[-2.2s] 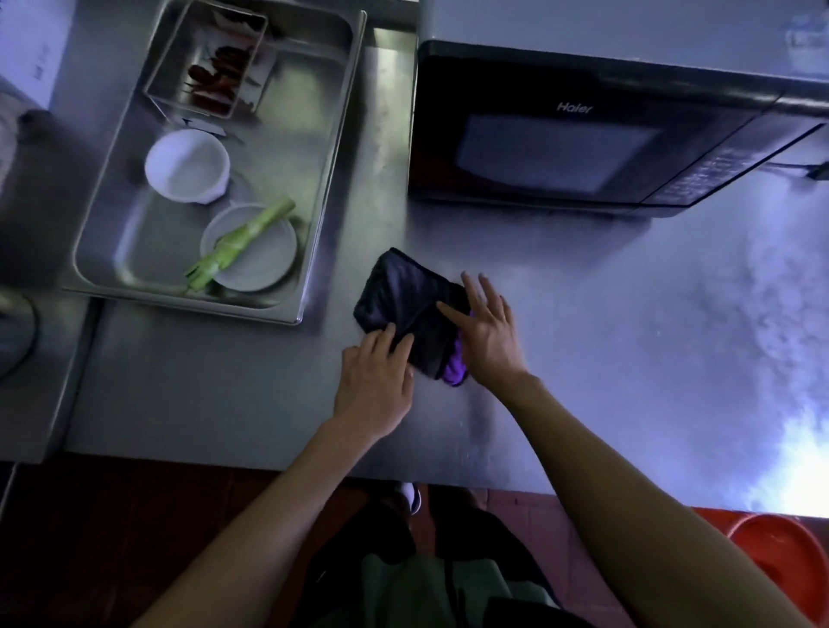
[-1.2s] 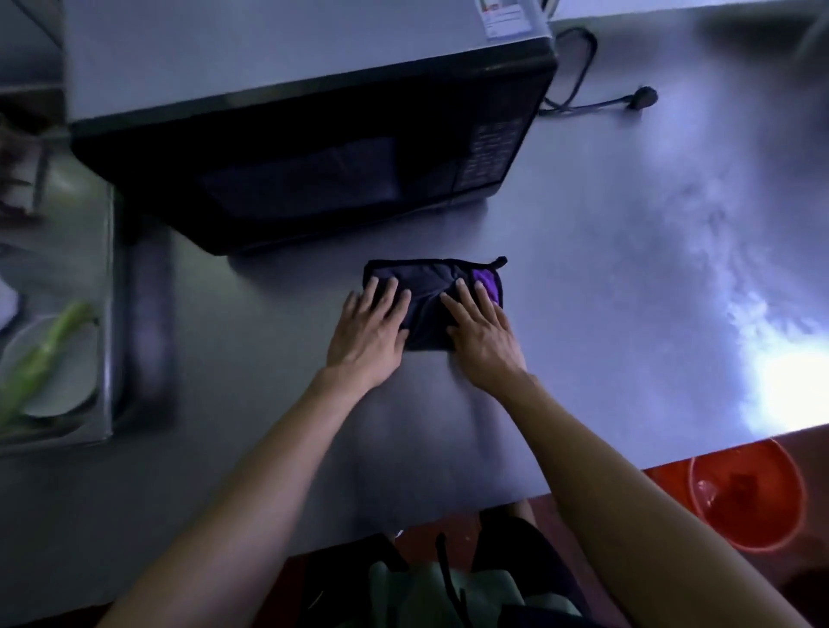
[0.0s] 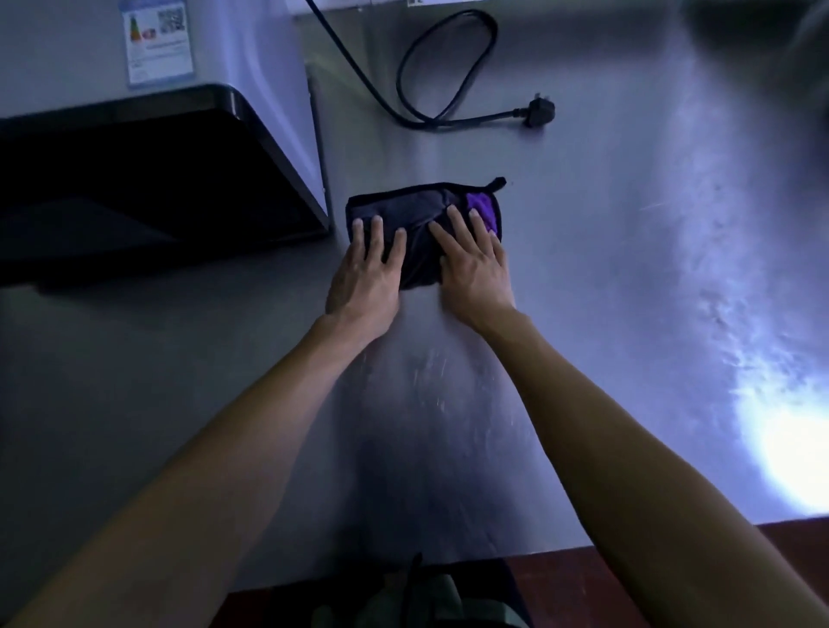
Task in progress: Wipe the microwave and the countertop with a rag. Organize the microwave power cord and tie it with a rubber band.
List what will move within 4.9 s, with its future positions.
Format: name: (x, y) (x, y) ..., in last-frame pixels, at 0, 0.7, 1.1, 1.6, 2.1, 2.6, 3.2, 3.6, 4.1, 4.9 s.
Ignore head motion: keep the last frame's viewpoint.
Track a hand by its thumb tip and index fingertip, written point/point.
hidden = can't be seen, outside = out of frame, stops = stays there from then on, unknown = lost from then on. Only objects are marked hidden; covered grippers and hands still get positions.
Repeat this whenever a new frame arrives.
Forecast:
dark gray and purple rag: (422, 233) (382, 506) (453, 545) (793, 472) outside outside outside stops
left hand: (386, 277)/(396, 225) (352, 535)/(360, 508) (418, 555)/(424, 527) (689, 473)/(717, 454) outside outside (727, 335)/(716, 299) (558, 290)/(544, 259) (464, 230)/(449, 207) (424, 169)/(418, 152)
right hand: (447, 258)/(438, 220) (417, 535)/(411, 500) (479, 565)/(467, 534) (770, 491)/(773, 465) outside outside (815, 332)/(790, 294) (644, 277)/(626, 231) (535, 203)/(520, 171) (469, 141)/(464, 140)

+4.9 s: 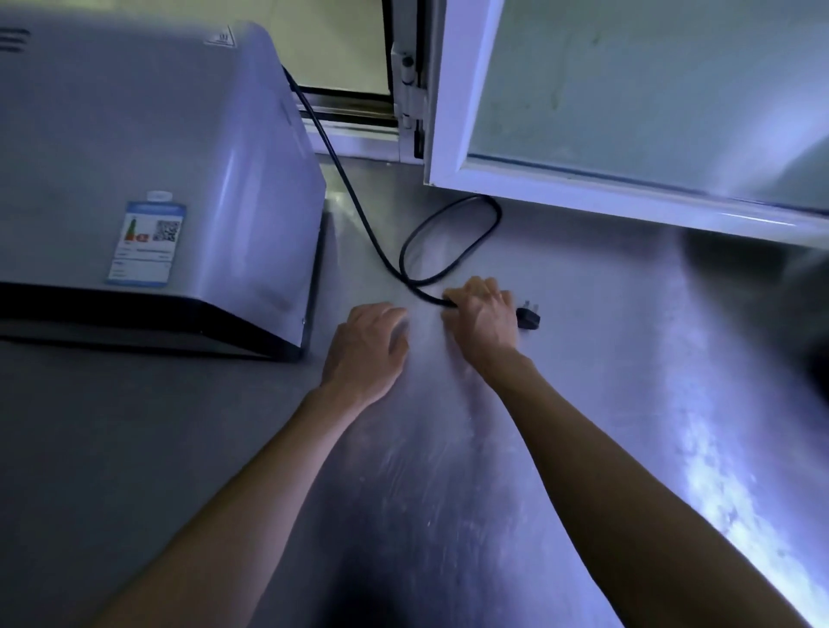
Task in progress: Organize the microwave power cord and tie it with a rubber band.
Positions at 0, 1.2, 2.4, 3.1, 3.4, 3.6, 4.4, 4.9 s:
black microwave power cord: (434, 265) (445, 354) (332, 254) (457, 256) (537, 213) (539, 239) (459, 186) (412, 204)
left hand: (401, 331)/(402, 309) (405, 470)/(433, 471) (35, 474)/(63, 456) (321, 290)/(371, 269) (413, 268)/(431, 273) (423, 297)/(424, 292) (367, 176)/(362, 223) (343, 205)/(341, 230)
right hand: (454, 309)/(451, 303) (460, 502)/(460, 476) (450, 365)/(418, 380) unknown

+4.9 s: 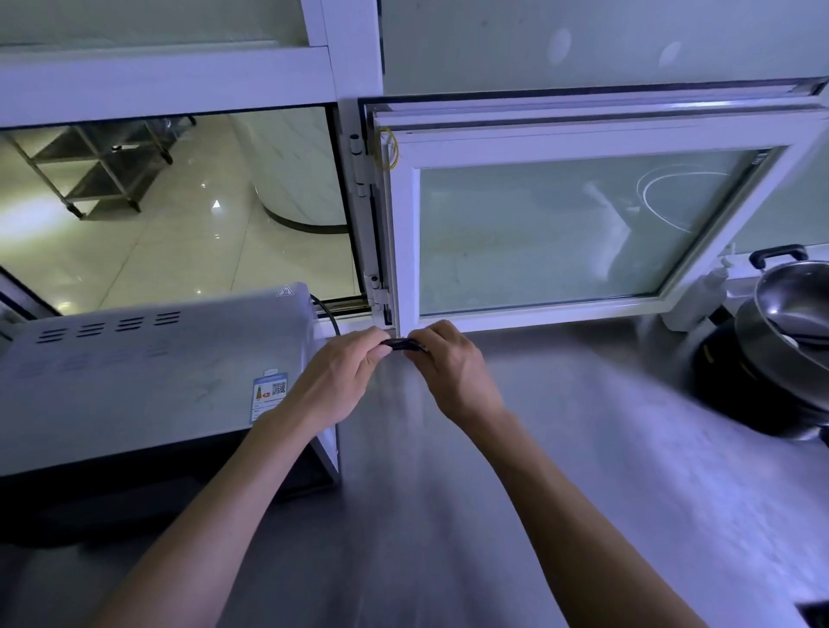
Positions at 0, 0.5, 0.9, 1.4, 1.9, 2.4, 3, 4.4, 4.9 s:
black microwave power cord: (402, 344) (395, 337) (393, 328) (386, 323) (392, 329) (388, 328) (395, 340) (396, 324) (374, 317)
left hand: (384, 343)/(384, 355) (382, 341)/(383, 328) (397, 346)/(395, 334) (388, 340)/(384, 351) (382, 336)/(390, 340) (375, 329)/(384, 341) (385, 343)/(391, 353) (384, 343)/(388, 361) (369, 333)/(375, 357)
right hand: (411, 346)/(409, 340) (428, 320)/(423, 337) (417, 310)/(412, 331) (410, 300)/(402, 323) (423, 301)/(417, 316) (414, 315)/(411, 317) (422, 312)/(420, 298) (417, 297)/(415, 307) (391, 280)/(396, 296)

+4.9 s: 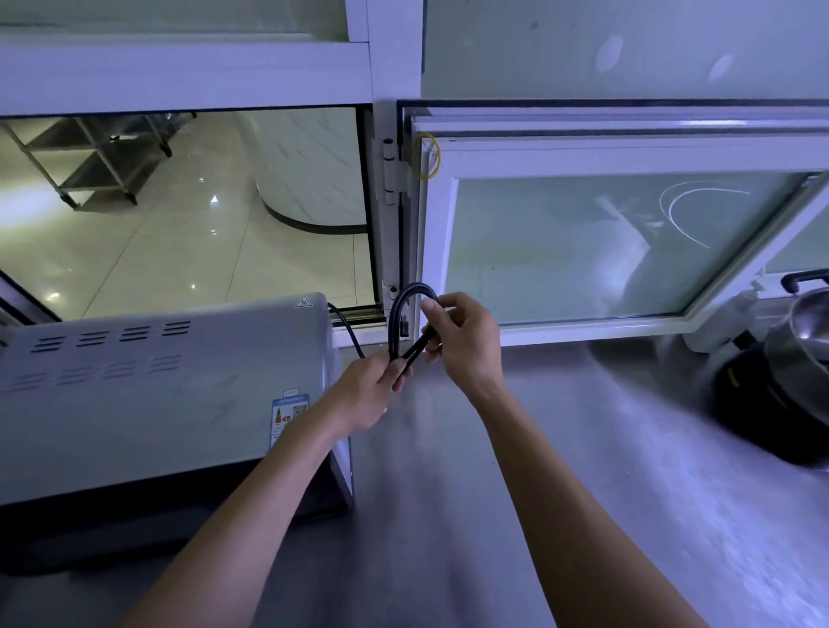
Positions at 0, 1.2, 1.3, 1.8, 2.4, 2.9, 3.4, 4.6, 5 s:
black microwave power cord: (405, 337) (380, 258) (380, 262) (380, 306) (403, 330) (404, 338) (415, 353) (387, 320) (394, 328)
yellow rubber band: (429, 155) (430, 155) (429, 150) (452, 286) (469, 330) (462, 326) (436, 317) (397, 349) (405, 362)
left hand: (400, 354)/(404, 379) (375, 271)/(386, 293) (374, 273)/(385, 296) (379, 315)/(383, 343) (394, 342)/(398, 364) (393, 349)/(395, 373) (400, 364)/(398, 386) (376, 342)/(384, 358) (383, 345)/(389, 361)
right hand: (427, 298)/(430, 316) (437, 153)/(426, 165) (439, 144)/(431, 160) (461, 272)/(457, 281) (481, 330)/(475, 335) (467, 340)/(464, 306) (428, 331)/(437, 294) (426, 364)/(420, 365) (445, 385)/(422, 396)

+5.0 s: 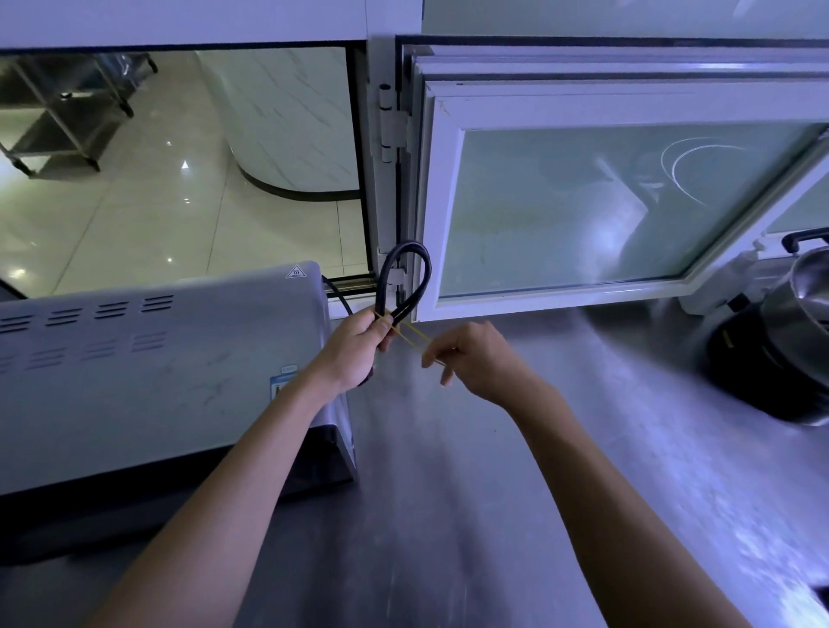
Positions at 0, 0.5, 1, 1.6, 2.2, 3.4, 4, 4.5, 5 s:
black microwave power cord: (396, 298) (388, 296) (390, 292) (411, 309) (430, 346) (428, 362) (437, 385) (432, 374) (412, 358)
yellow rubber band: (408, 333) (410, 354) (419, 333) (440, 319) (451, 345) (417, 363) (425, 379) (421, 371) hidden
left hand: (385, 316)/(392, 333) (382, 312)/(392, 329) (381, 314)/(386, 340) (398, 326)/(404, 347) (412, 350)/(414, 359) (412, 363)/(409, 372) (405, 386)/(417, 378) (409, 385)/(415, 370) (406, 378)/(408, 355)
right hand: (451, 356)/(428, 368) (415, 392)/(408, 384) (460, 332)/(445, 322) (465, 287)/(438, 289) (457, 303)/(444, 336) (448, 343)/(466, 378) (473, 387)/(462, 374) (465, 378)/(459, 364) (451, 363)/(441, 355)

